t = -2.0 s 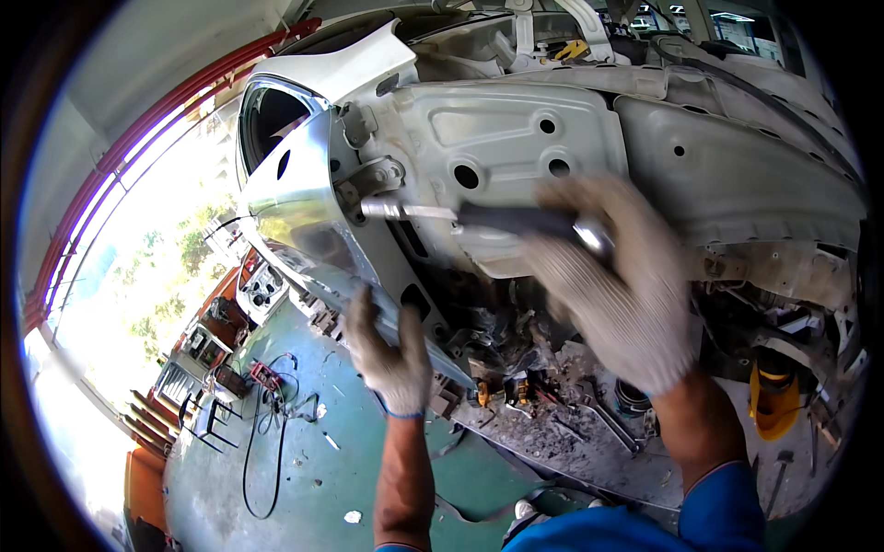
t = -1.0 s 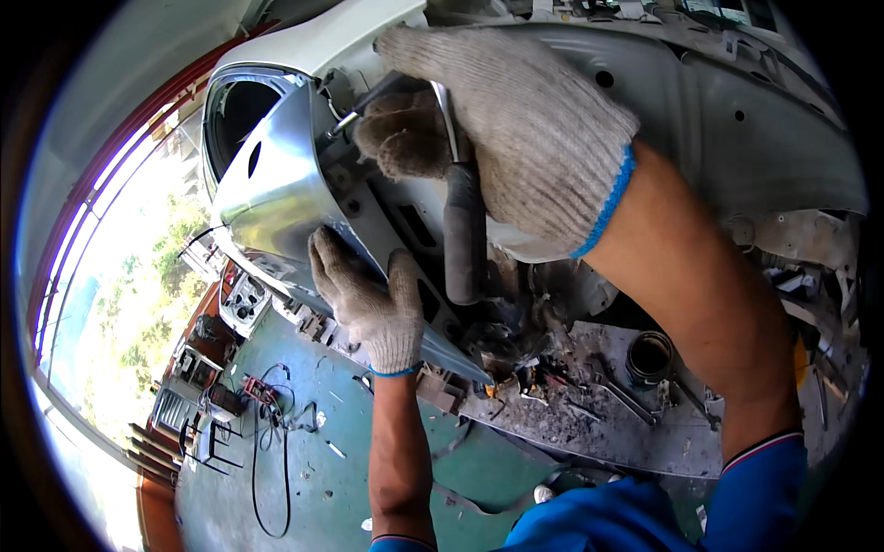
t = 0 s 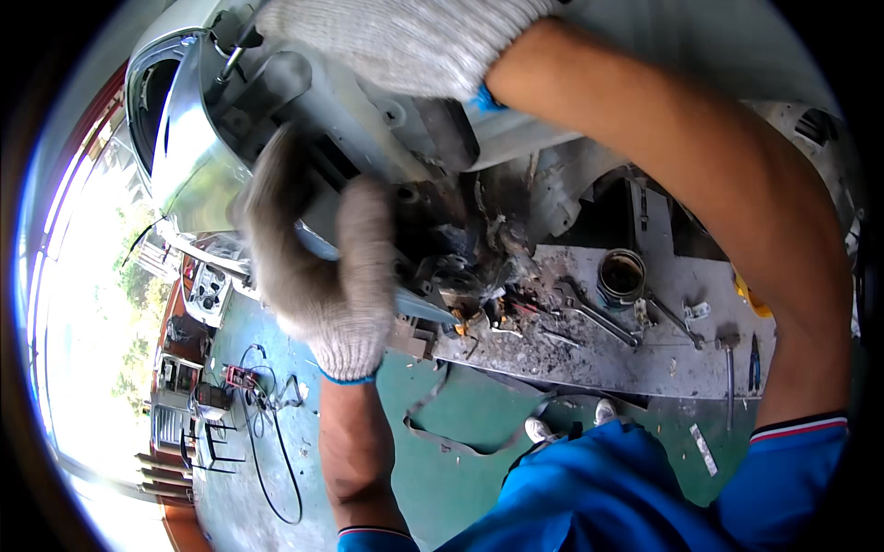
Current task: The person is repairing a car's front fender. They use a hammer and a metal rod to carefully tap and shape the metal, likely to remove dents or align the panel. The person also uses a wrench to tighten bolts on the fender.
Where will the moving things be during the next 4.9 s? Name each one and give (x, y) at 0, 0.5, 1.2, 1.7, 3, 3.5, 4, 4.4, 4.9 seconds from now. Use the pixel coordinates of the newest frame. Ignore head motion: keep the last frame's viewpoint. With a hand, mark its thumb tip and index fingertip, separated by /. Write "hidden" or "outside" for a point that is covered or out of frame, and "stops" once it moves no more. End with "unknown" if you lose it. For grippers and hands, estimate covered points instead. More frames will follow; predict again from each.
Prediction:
L-shaped socket wrench with black grips: (421, 76) outside outside (308, 26) outside (265, 18) outside outside (290, 24)
silver-blue car door: (204, 172) (204, 172) (204, 172) (204, 172) (207, 197) (215, 202) (220, 224) (229, 211) (225, 213)
left hand: (354, 181)/(281, 132) (496, 66)/(407, 59) (442, 78)/(374, 55) (343, 76)/(263, 49) (230, 76)/(225, 58) (233, 72)/(228, 53) (243, 71)/(238, 54) (238, 77)/(235, 59) (241, 74)/(240, 54)
right hand: outside (287, 11)/outside (322, 19)/(321, 12) (269, 24)/(321, 9) (296, 32)/(293, 36) (342, 23)/(337, 9) (228, 1)/(268, 24) (264, 32)/(306, 25) (235, 8)/(266, 30)

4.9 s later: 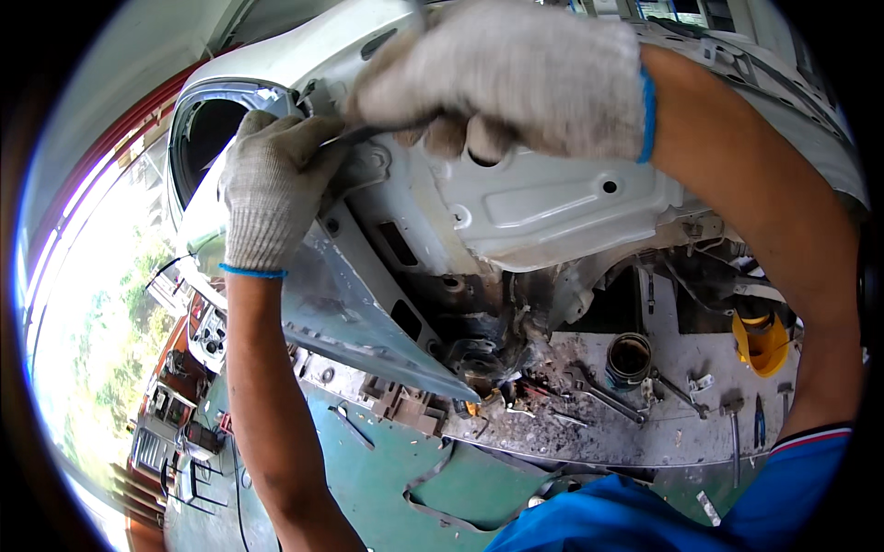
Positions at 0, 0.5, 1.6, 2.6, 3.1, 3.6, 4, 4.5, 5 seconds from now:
L-shaped socket wrench with black grips: (401, 121) (461, 88) (469, 75) (474, 84) (453, 94) (466, 88) (465, 87) (470, 84) (469, 77)
silver-blue car door: (293, 269) (294, 274) (308, 277) (310, 275) (307, 273) (315, 270) (310, 270) (313, 269) (318, 270)
left hand: (336, 147)/(335, 126) (344, 141)/(342, 119) (342, 134)/(337, 115) (344, 136)/(338, 114) (341, 138)/(338, 114) (347, 130)/(340, 109) stops
right hand: (393, 110)/(403, 134) (410, 124)/(398, 125) (364, 90)/(367, 113) (455, 130)/(435, 125) (380, 116)/(367, 137) (458, 122)/(424, 125) (446, 114)/(416, 93) (465, 109)/(438, 109) (463, 126)/(423, 128)

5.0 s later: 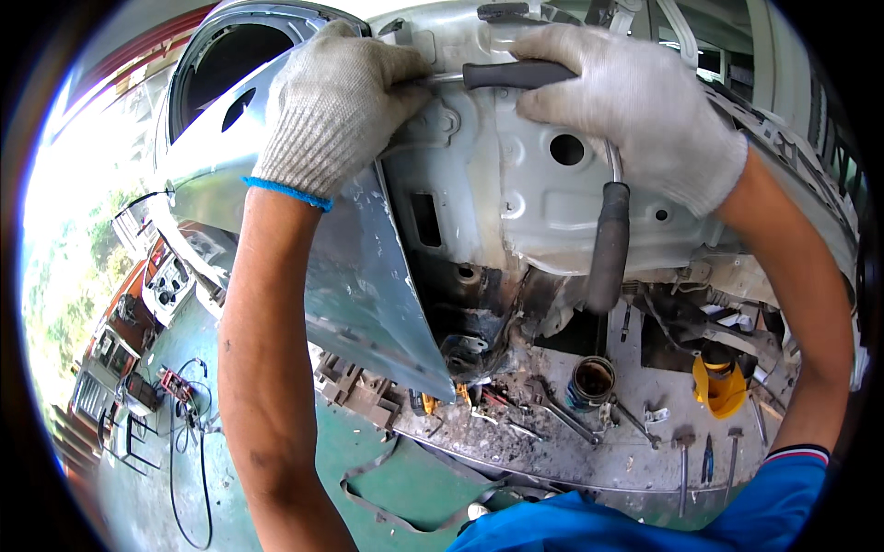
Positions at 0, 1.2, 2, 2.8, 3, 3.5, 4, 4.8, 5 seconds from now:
L-shaped socket wrench with black grips: (566, 77) (574, 82) (568, 88) (491, 78) (571, 86) (590, 114) (489, 91) (584, 115) (492, 81)
left hand: (410, 90)/(405, 68) (427, 98)/(426, 75) (415, 96)/(402, 74) (408, 92)/(404, 69) (415, 87)/(411, 62) stops
right hand: (557, 120)/(518, 108) (568, 133)/(546, 103) (568, 118)/(535, 95) (551, 131)/(527, 115) (553, 149)/(527, 136) (548, 145)/(546, 141) (553, 125)/(514, 93) (537, 81)/(504, 45) (559, 108)/(518, 80)

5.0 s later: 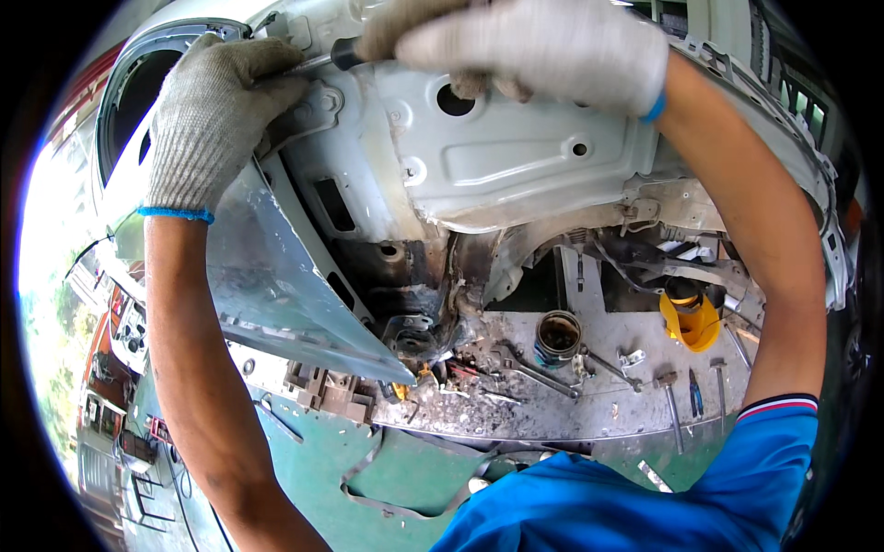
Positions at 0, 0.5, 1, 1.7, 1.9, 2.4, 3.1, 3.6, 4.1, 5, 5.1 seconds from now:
L-shaped socket wrench with black grips: (362, 51) (431, 47) (450, 41) (365, 47) (462, 49) (457, 46) (418, 61) (420, 20) (455, 55) (444, 26) (434, 33)
silver-blue car door: (238, 235) (230, 240) (233, 237) (237, 240) (234, 237) (230, 250) (218, 236) (212, 239) (222, 245) (227, 235) (225, 233)
left hand: (291, 77)/(286, 54) (280, 81)/(278, 59) (289, 78)/(283, 51) (286, 80)/(277, 53) (293, 79)/(284, 54) (273, 82)/(270, 64) (254, 83)/(256, 60) (249, 89)/(250, 68) (273, 90)/(270, 66) (279, 91)/(281, 67) (281, 85)/(280, 67)
right hand: (419, 56)/(383, 42) (428, 72)/(395, 50) (436, 74)/(401, 52) (432, 64)/(403, 60) (444, 77)/(417, 64) (491, 76)/(418, 24) (444, 46)/(455, 54) (488, 66)/(478, 51) (429, 31)/(415, 52) (394, 11)/(399, 33) (384, 13)/(388, 43)

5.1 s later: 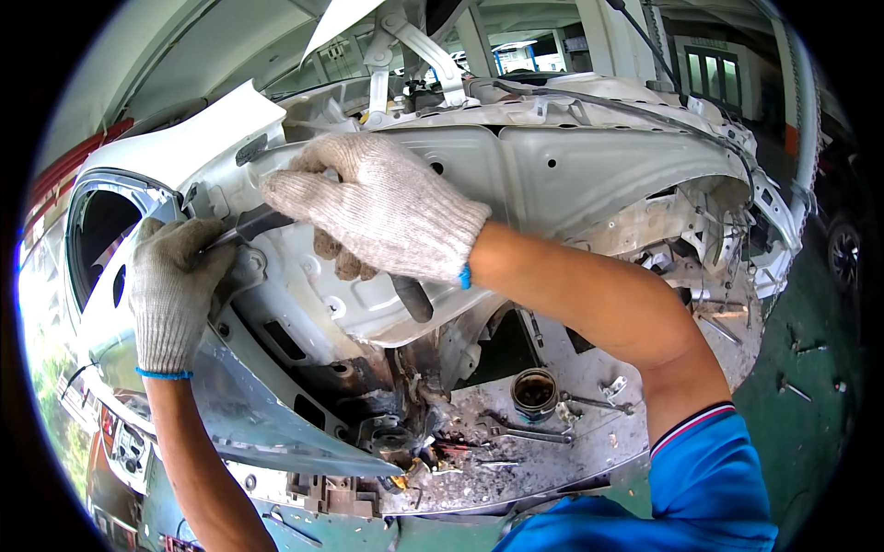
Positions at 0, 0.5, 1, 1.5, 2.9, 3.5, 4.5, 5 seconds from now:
L-shaped socket wrench with black grips: (325, 182) (349, 170) (357, 160) (347, 131) (377, 204) (372, 221) (436, 471) outside
silver-blue car door: (207, 375) (207, 376) (200, 374) (191, 373) (166, 370) (166, 364) (212, 389) (209, 404)
left hand: (220, 248)/(217, 230) (225, 252)/(219, 222) (212, 252)/(216, 207) (212, 247)/(207, 204) (197, 236)/(180, 202) (199, 237)/(185, 199) (199, 262)/(183, 241) unknown
right hand: (271, 198)/(288, 209) (273, 204)/(290, 195) (273, 204)/(294, 188) (287, 192)/(290, 204) (311, 225)/(303, 218) (314, 245)/(307, 223) (309, 377)/(305, 357) (343, 424)/(339, 410)

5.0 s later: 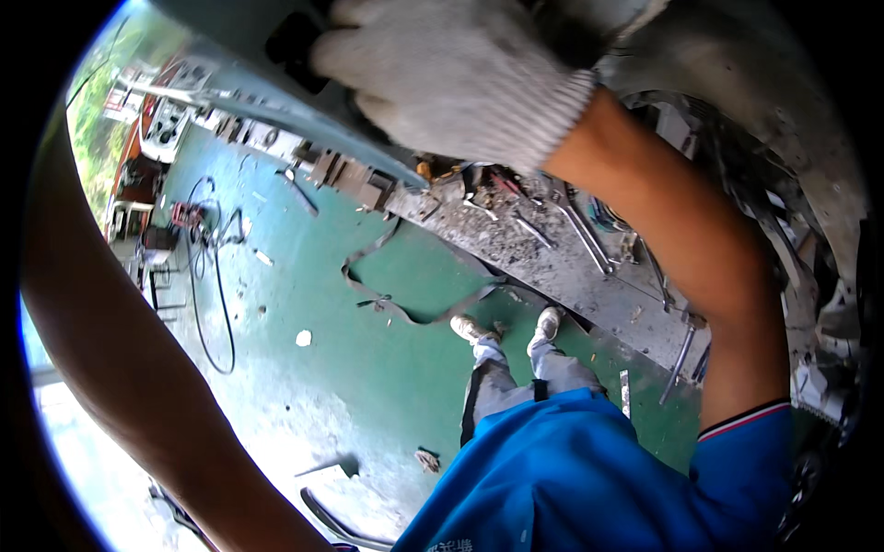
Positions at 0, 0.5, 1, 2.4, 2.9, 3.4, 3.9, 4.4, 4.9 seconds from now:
silver-blue car door: (135, 42) (116, 75) hidden (189, 73) (176, 77) (165, 82) (235, 100) stops
right hand: (357, 81)/(366, 54) (385, 141)/(367, 118) unknown

